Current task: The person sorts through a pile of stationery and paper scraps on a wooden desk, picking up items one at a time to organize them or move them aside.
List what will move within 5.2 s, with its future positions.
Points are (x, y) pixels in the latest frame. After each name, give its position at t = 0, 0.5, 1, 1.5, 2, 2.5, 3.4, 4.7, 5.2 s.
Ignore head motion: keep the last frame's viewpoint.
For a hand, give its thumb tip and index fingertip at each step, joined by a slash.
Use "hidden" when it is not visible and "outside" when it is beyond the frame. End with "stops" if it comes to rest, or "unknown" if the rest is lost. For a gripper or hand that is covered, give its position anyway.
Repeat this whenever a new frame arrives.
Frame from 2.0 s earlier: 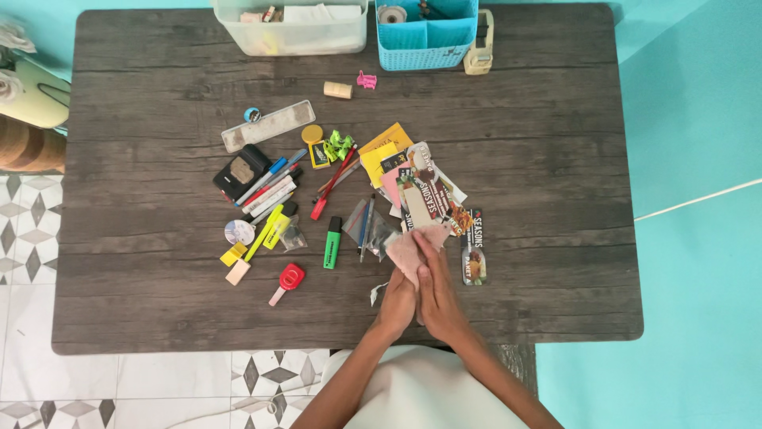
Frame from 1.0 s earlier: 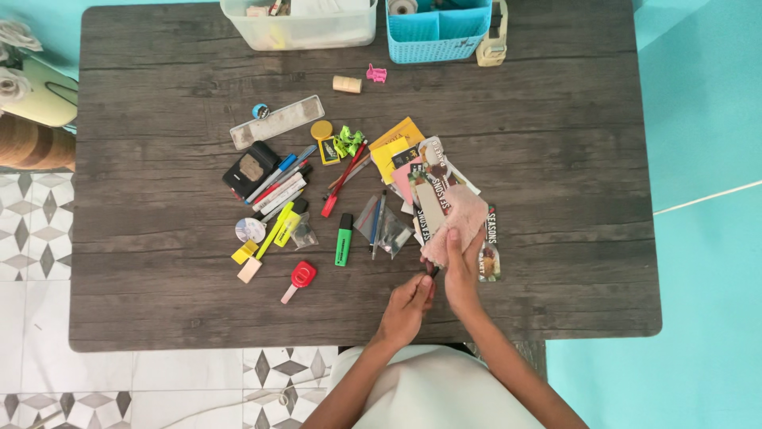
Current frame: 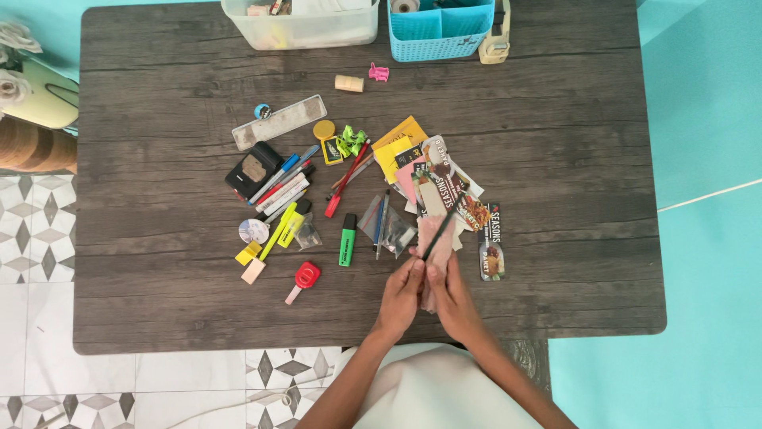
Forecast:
pink cloth: (435, 253) (426, 264) (426, 261) (445, 236) (488, 207) (423, 285) (435, 232) (389, 238) (413, 229)
dark green pencil: (439, 234) (439, 232) (444, 231) (431, 267) (432, 270) (439, 252) (411, 267) (414, 217) (400, 245)
left hand: (418, 262)/(433, 272) (415, 267)/(433, 273) (424, 289)/(428, 296) (420, 290)/(417, 313) (409, 298)/(405, 321) (410, 289)/(415, 307) (392, 285)/(393, 306) (384, 254)/(391, 266) (392, 256)/(390, 274)
right hand: (434, 268)/(431, 239) (433, 274)/(430, 243) (436, 244)/(417, 250) (461, 215)/(436, 226) (490, 198)/(490, 194) (432, 297)/(411, 274) (434, 243)/(424, 239) (396, 267)/(367, 233) (416, 252)/(396, 232)

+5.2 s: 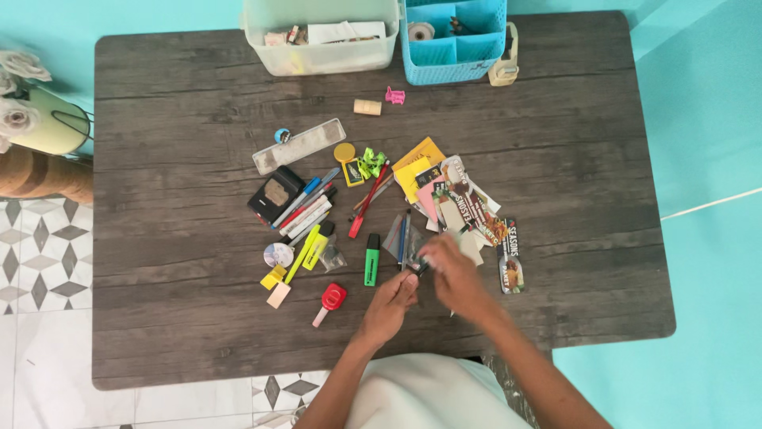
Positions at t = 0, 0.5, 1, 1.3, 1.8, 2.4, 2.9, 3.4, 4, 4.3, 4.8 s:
pink cloth: (438, 250) (439, 250) (432, 257) (439, 261) (449, 257) (436, 301) (408, 316) (417, 265) (482, 215) (472, 241) (451, 265)
dark green pencil: (421, 266) (430, 267) (426, 271) (426, 277) (431, 282) (413, 280) (397, 245) (426, 249) (424, 264) (422, 254) (429, 263)
left hand: (415, 278)/(413, 295) (420, 277)/(421, 295) (420, 277)/(424, 295) (418, 289)/(420, 306) (416, 295)/(413, 316) (422, 291)/(414, 283) (392, 256)/(399, 251) (407, 272)/(418, 267) (405, 283)/(414, 287) (406, 280)/(408, 274) (414, 285)/(415, 274)
right hand: (441, 273)/(422, 254) (438, 260)/(432, 236) (433, 264)/(428, 242) (441, 254)/(436, 250) (451, 245)/(451, 253) (451, 267)/(431, 283) (424, 297)/(413, 311) (415, 277)/(412, 254) (485, 204)/(473, 226) (487, 225)/(472, 207) (460, 231)/(436, 251)

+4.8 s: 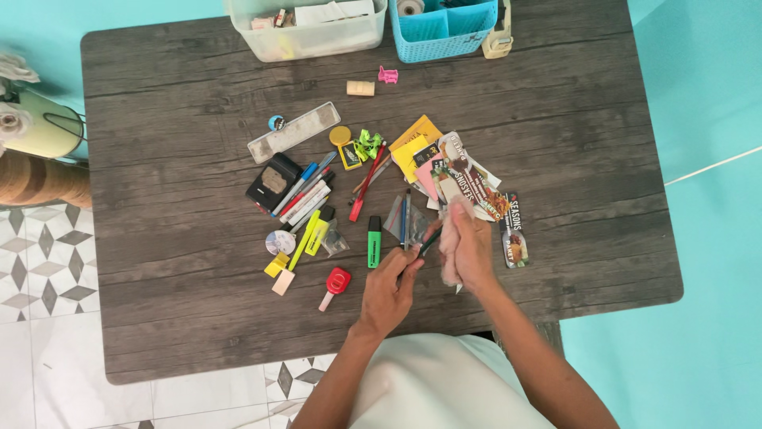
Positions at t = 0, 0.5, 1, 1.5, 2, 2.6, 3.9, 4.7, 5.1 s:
pink cloth: (452, 242) (455, 235) (457, 246) (432, 250) (441, 244) (432, 262) (439, 227) (440, 292) (440, 301)
dark green pencil: (430, 241) (429, 234) (435, 254) (430, 225) (428, 228) (403, 213) (424, 245) (425, 298) (451, 291)
left hand: (417, 263)/(417, 252) (409, 261)/(414, 260) (414, 270)/(419, 271) (416, 258)/(416, 254) (420, 255)/(424, 249) (392, 239)/(394, 231) (411, 258)/(400, 244) (407, 308)/(401, 299) (437, 305)/(430, 297)
right hand: (460, 207)/(436, 229) (466, 214)/(452, 200) (477, 201)/(448, 236) (433, 244)/(428, 218) (445, 227)/(462, 203) (441, 264)/(439, 244) (450, 249)/(434, 220) (454, 298)/(441, 279) (451, 308)/(443, 290)

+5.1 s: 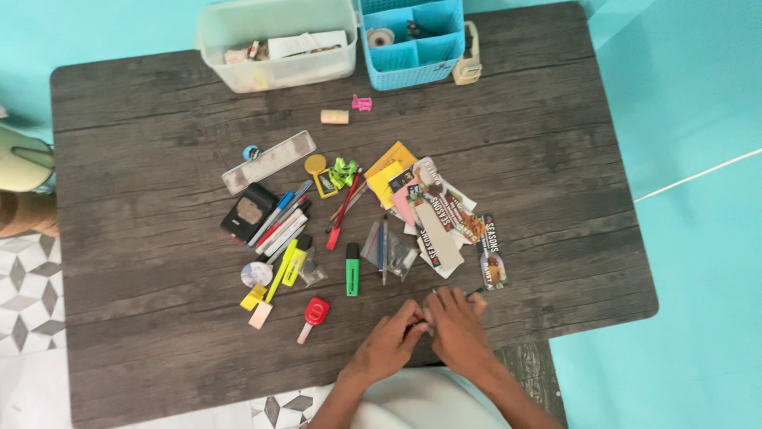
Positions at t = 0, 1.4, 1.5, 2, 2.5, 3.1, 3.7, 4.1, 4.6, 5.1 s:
pink cloth: (429, 319) (483, 231) (472, 224) (499, 162) (504, 140) (430, 79) (456, 93) (487, 225) (425, 294) (380, 249)
dark green pencil: (438, 310) (479, 245) (475, 227) (498, 179) (454, 95) (426, 24) (431, 26) hidden hidden hidden
left hand: (426, 324)/(419, 316) (473, 267)/(474, 256) (469, 259)/(470, 245) (485, 216)/(479, 212) (436, 119)/(428, 110) (421, 43)/(419, 33) (421, 65)/(406, 30) (419, 223)/(411, 202) (369, 280)/(361, 253) (355, 224)/(343, 197)
right hand: (440, 325)/(432, 308) (495, 223)/(484, 214) (501, 216)/(474, 217) (515, 153)/(496, 151) (511, 121)/(510, 131) (417, 86)/(426, 37) (446, 97)/(464, 58) (486, 221)/(489, 204) (435, 304)/(428, 265) (391, 254)/(385, 218)

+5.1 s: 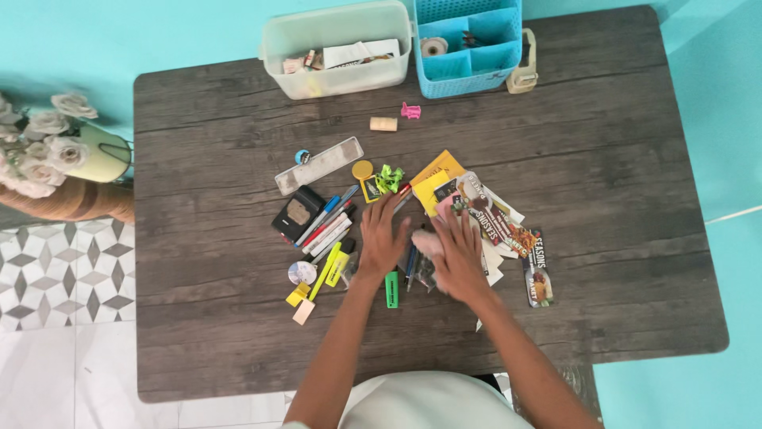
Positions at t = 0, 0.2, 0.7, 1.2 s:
pink cloth: (429, 248) (442, 218) (435, 259) (469, 266)
yellow receipt booklet: (439, 170) (439, 170) (440, 198) (389, 217)
pile of printed paper scraps: (482, 220) (482, 220) (471, 240) (467, 232)
left hand: (406, 223)/(396, 196) (419, 188)/(410, 167) (408, 195)/(407, 193) (352, 222)/(352, 220)
right hand: (439, 253)/(435, 219) (450, 226)/(460, 192) (451, 269)/(442, 241) (481, 277)/(479, 249)

